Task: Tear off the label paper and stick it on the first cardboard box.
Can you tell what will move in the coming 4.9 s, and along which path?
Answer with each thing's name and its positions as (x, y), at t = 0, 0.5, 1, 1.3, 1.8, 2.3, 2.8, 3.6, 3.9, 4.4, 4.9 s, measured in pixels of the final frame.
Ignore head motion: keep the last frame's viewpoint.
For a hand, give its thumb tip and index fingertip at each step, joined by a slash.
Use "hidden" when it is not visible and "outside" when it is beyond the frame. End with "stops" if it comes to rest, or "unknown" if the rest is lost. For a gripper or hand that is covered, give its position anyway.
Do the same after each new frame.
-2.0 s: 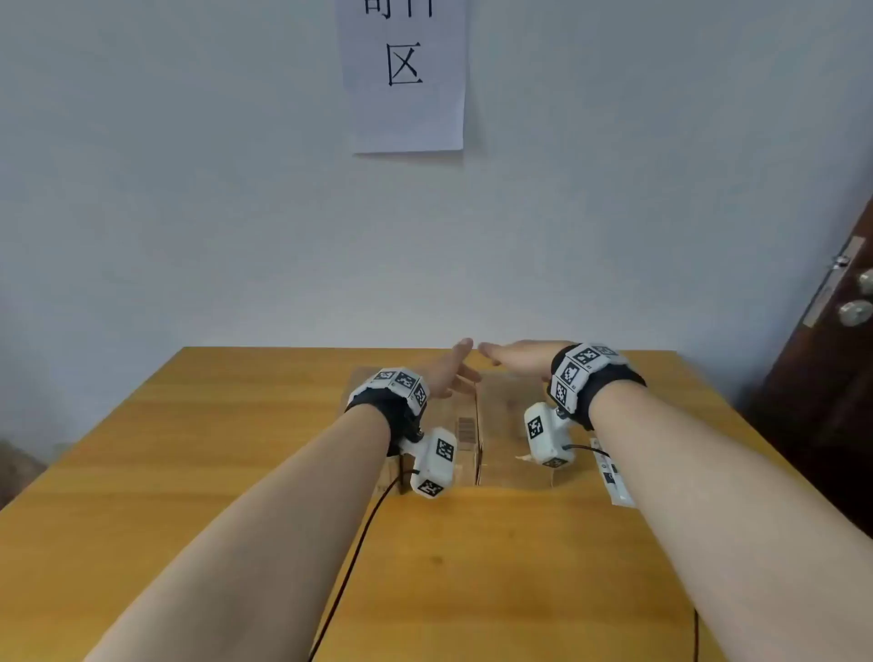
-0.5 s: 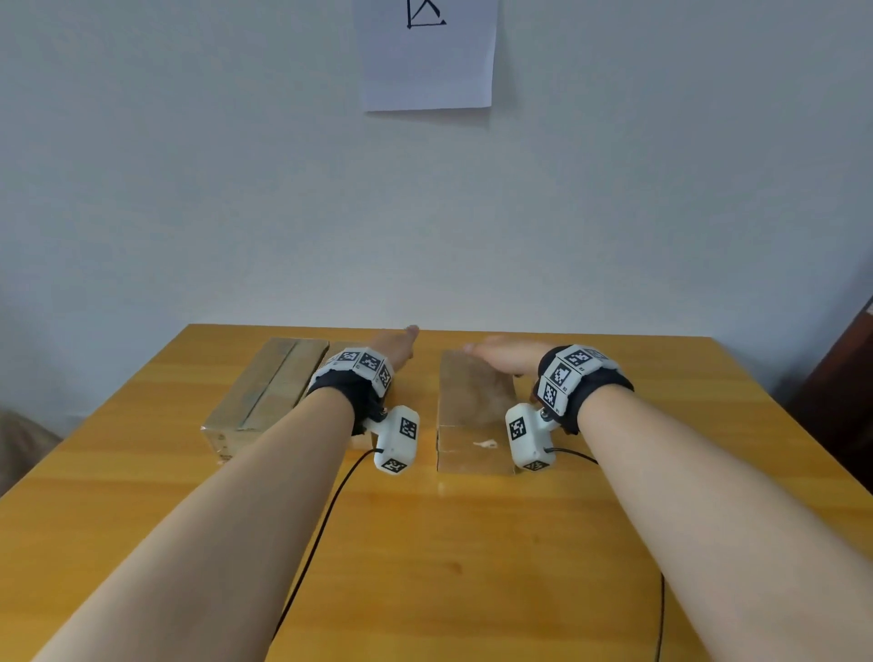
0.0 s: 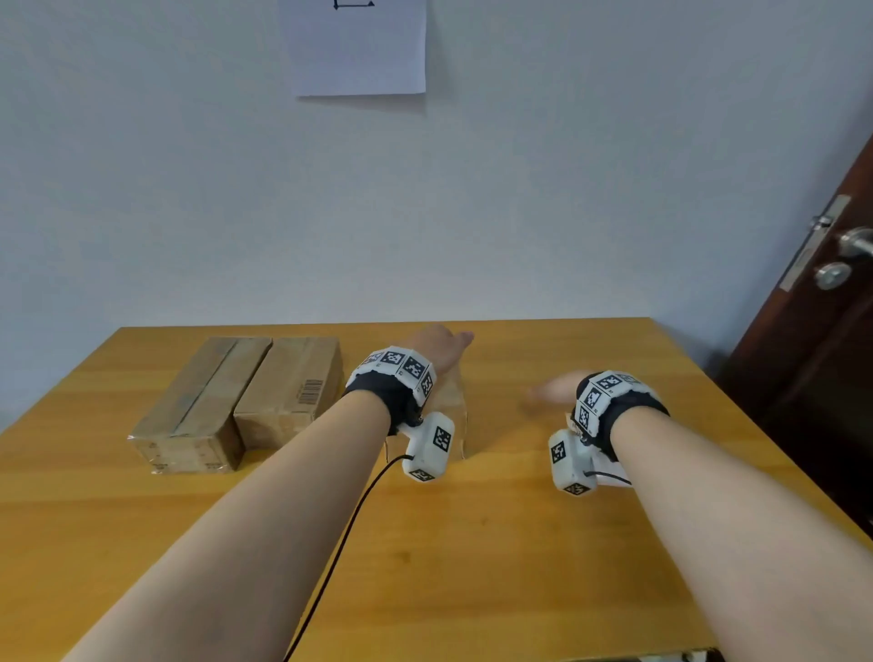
plain brown cardboard box: (443, 403) (447, 401) (444, 400) (445, 399) (442, 404) (427, 420) (426, 430) stops
white printed shipping label: (612, 472) (612, 472) (548, 425) (545, 424) (516, 365) (447, 301) (427, 305) (398, 288) (400, 325) (388, 326) (393, 330)
left hand: (466, 332)/(455, 360) (475, 338)/(460, 358) (462, 353)/(453, 365) (459, 353)/(453, 375) (454, 361)/(443, 380) (442, 391)/(440, 403) (424, 345)/(420, 372) (401, 294)/(377, 286) (430, 290)/(442, 294) (424, 290)/(437, 295) (432, 289)/(434, 305)
right hand: (535, 386)/(555, 391) (511, 378)/(525, 373) (546, 435)/(577, 418) (547, 438)/(569, 428) (522, 357)/(524, 368) (475, 292)/(477, 298) (468, 291)/(470, 298) (454, 309)/(453, 318) (437, 305)/(438, 315) (432, 299)/(433, 310) (439, 301)/(434, 315)

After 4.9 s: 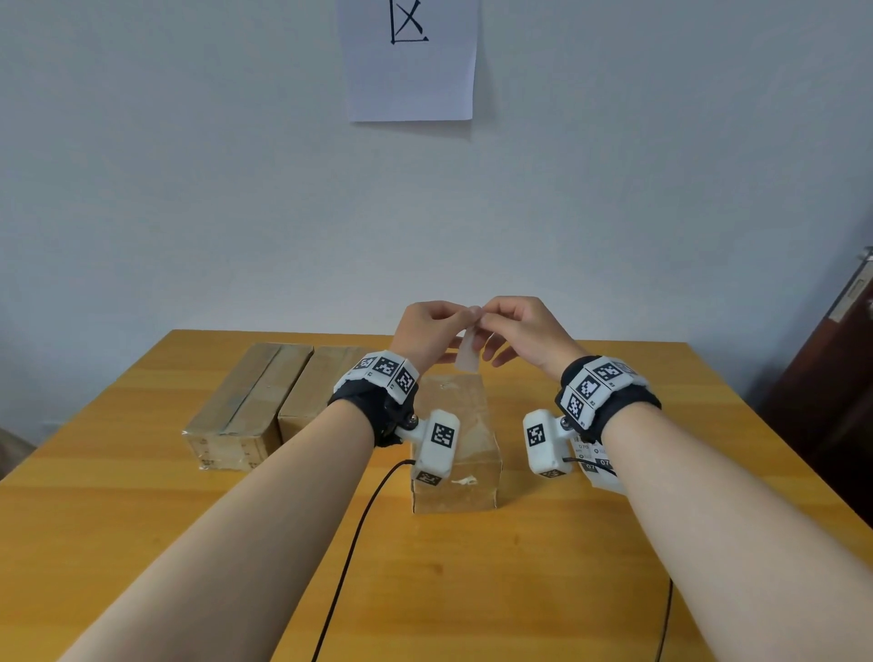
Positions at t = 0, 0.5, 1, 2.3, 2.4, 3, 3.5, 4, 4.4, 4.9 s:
white printed shipping label: (468, 344) (463, 337) (463, 321) (461, 331) (473, 327) (456, 356) (465, 359) (464, 355) (458, 348) (472, 332)
blank label backing paper: hidden hidden (488, 319) (559, 332) (563, 333) (577, 346) (585, 357) (567, 375) stops
left hand: (474, 306)/(475, 322) (455, 312)/(466, 324) (441, 312)/(453, 324) (425, 324)/(441, 333) (424, 323)/(440, 331) (426, 325)/(444, 333) (430, 329)/(447, 338) (439, 324)/(451, 333) (469, 323)/(461, 335) (430, 320)/(443, 332)
right hand: (479, 318)/(475, 331) (484, 318)/(480, 325) (506, 308)/(497, 316) (574, 330)/(564, 327) (579, 334)/(568, 331) (595, 350)/(588, 347) (604, 380)/(600, 371) (551, 354)/(545, 355) (480, 313)/(469, 353) (495, 345)/(478, 352)

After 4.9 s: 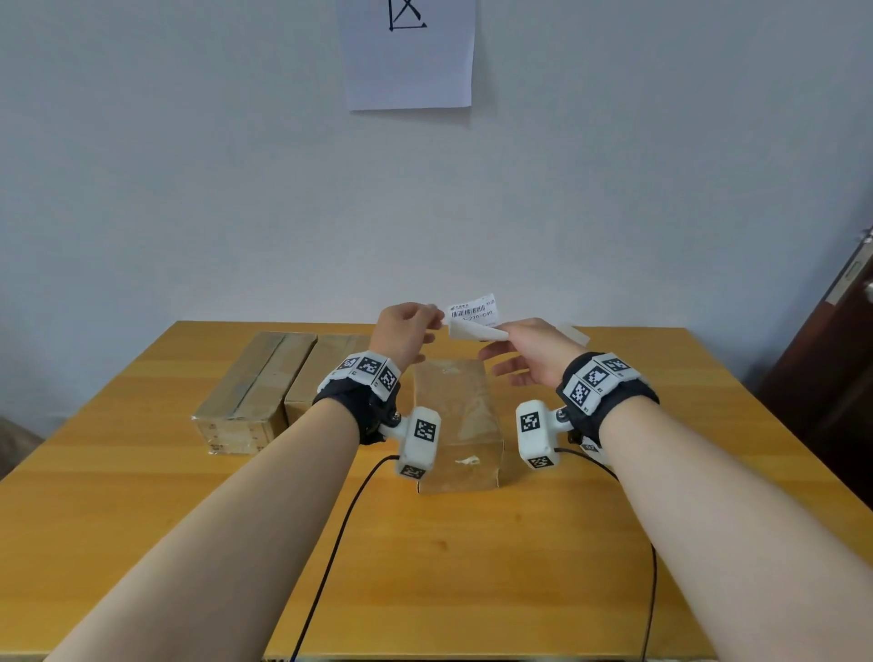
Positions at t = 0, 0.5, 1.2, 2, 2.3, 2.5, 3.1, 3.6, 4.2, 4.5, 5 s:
plain brown cardboard box: (457, 426) (457, 426) (457, 426) (457, 426) (457, 426) (457, 426) (457, 426) (457, 426) (464, 440) (465, 443) (465, 449)
white printed shipping label: (473, 317) (465, 339) (454, 376) (455, 386) (455, 386) (454, 387) (454, 387) (455, 385) (469, 400) (467, 403) (466, 416)
left hand: (432, 305)/(444, 316) (441, 343)/(446, 336) (434, 377)/(436, 365) (437, 385)/(439, 372) (438, 384)/(441, 374) (436, 384)/(441, 373) (439, 390)/(441, 376) (441, 397)/(431, 360) (452, 407)/(435, 370) (449, 407)/(431, 376) (450, 410)/(433, 397)
right hand: (496, 330)/(479, 336) (480, 368)/(472, 363) (475, 409)/(474, 397) (464, 414)/(459, 404) (465, 415)/(460, 406) (466, 415)/(461, 406) (472, 417)/(464, 406) (472, 408)/(474, 398) (465, 373)/(487, 348) (455, 368)/(472, 348) (444, 367)/(466, 352)

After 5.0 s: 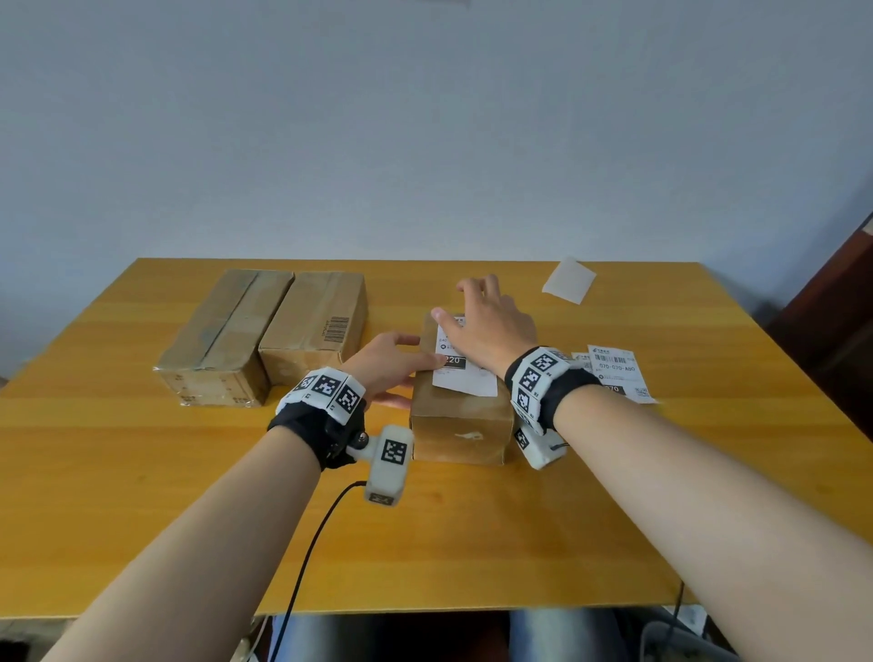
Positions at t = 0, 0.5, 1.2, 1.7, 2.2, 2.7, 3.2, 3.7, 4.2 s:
plain brown cardboard box: (461, 396) (464, 397) (466, 395) (467, 388) (467, 387) (450, 392) (452, 402) (454, 381) (445, 369)
white printed shipping label: (462, 362) (464, 364) (468, 361) (470, 357) (470, 357) (459, 365) (463, 375) (455, 353) (445, 340)
left hand: (445, 356)/(425, 342) (453, 345)/(428, 341) (449, 350)/(427, 340) (450, 348)/(429, 340) (450, 347)/(429, 339) (434, 332)/(437, 347) (373, 321)/(377, 328) (391, 336)/(357, 304) (407, 353)/(362, 312)
right hand: (438, 309)/(462, 291) (441, 309)/(463, 306) (452, 294)/(477, 323) (458, 280)/(483, 315) (465, 273)/(486, 306) (447, 283)/(452, 317) (461, 323)/(457, 317) (487, 319)/(486, 319) (504, 327)/(520, 356)

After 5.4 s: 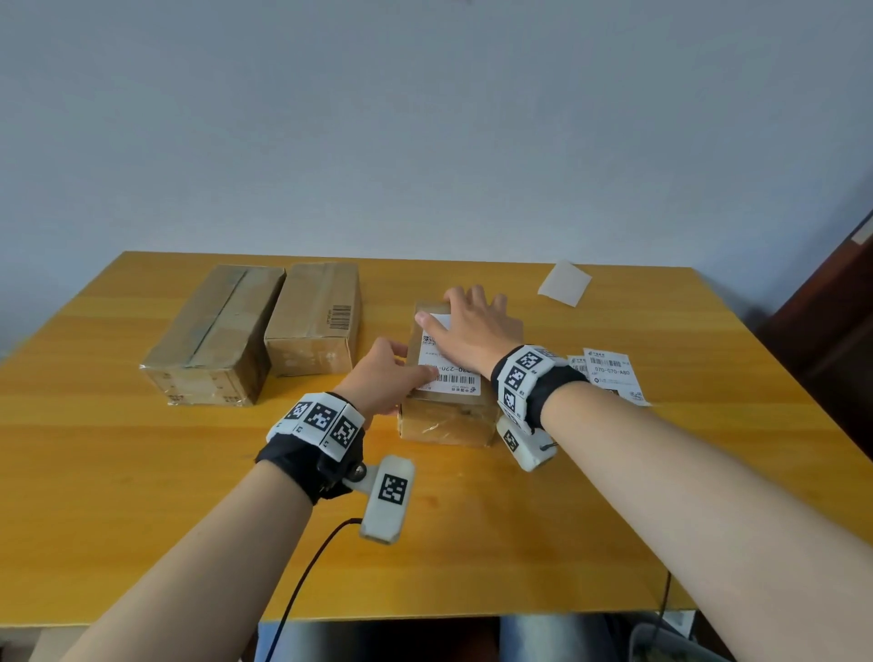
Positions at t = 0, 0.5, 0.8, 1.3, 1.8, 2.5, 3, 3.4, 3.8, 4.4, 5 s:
plain brown cardboard box: (454, 382) (454, 379) (455, 379) (454, 377) (452, 375) (450, 375) (467, 381) (498, 383) (477, 383) (457, 385) (454, 390)
white printed shipping label: (449, 358) (450, 360) (451, 359) (452, 356) (451, 355) (448, 357) (471, 360) (495, 356) (470, 348) (457, 350) (461, 365)
left hand: (434, 365)/(410, 355) (437, 345)/(410, 360) (437, 347)/(410, 361) (437, 347)/(410, 361) (436, 348)/(408, 361) (439, 347)/(410, 363) (405, 324)/(389, 361) (438, 346)/(400, 357) (441, 342)/(403, 325) (419, 291)/(405, 281) (465, 325)/(461, 305)
right hand: (422, 313)/(450, 302) (431, 303)/(457, 303) (435, 294)/(462, 314) (439, 284)/(468, 319) (443, 275)/(470, 304) (460, 269)/(471, 296) (462, 335)/(480, 309) (512, 331)/(560, 300) (494, 339)/(538, 367) (491, 329)/(504, 342) (479, 331)/(490, 336)

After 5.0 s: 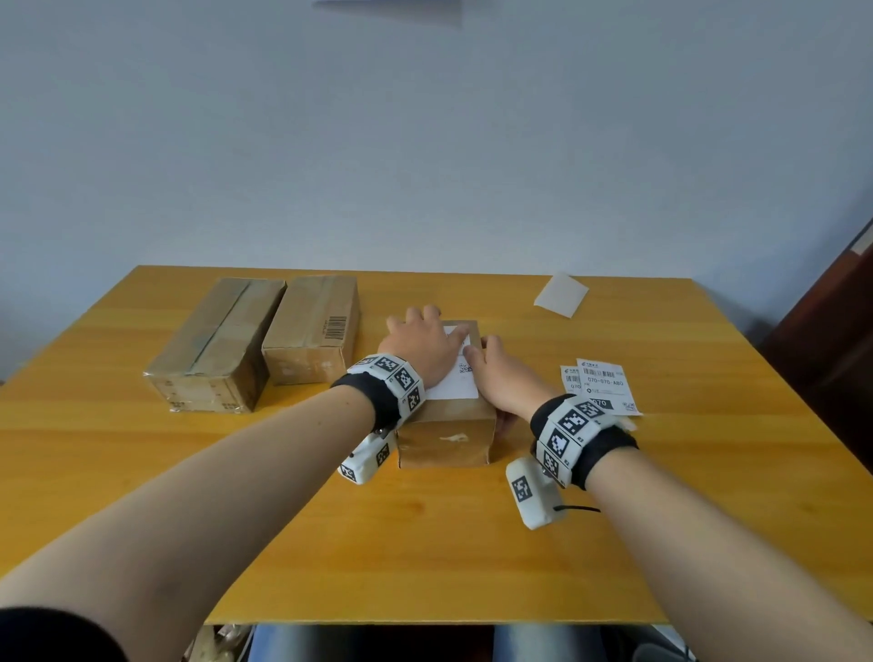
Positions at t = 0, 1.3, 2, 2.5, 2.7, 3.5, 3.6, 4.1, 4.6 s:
plain brown cardboard box: (446, 399) (449, 399) (448, 395) (448, 394) (448, 395) (451, 400) (449, 400) (466, 374) (449, 388)
white printed shipping label: (453, 374) (447, 366) (447, 364) (447, 362) (446, 361) (458, 360) (461, 358) (473, 348) (444, 369)
left hand: (456, 335)/(454, 315) (431, 306)/(419, 318) (416, 312)/(440, 283) (419, 286)/(399, 326) (430, 343)/(409, 355) (491, 404)/(420, 341) (487, 405)/(426, 341) (430, 361)/(413, 309) (407, 314)/(404, 306)
right hand: (468, 341)/(482, 346) (464, 348)/(480, 358) (466, 348)/(483, 363) (464, 347)/(480, 356) (464, 349)/(484, 314) (464, 365)/(480, 333) (467, 364)/(480, 322) (485, 374)/(527, 354) (470, 355)/(486, 346)

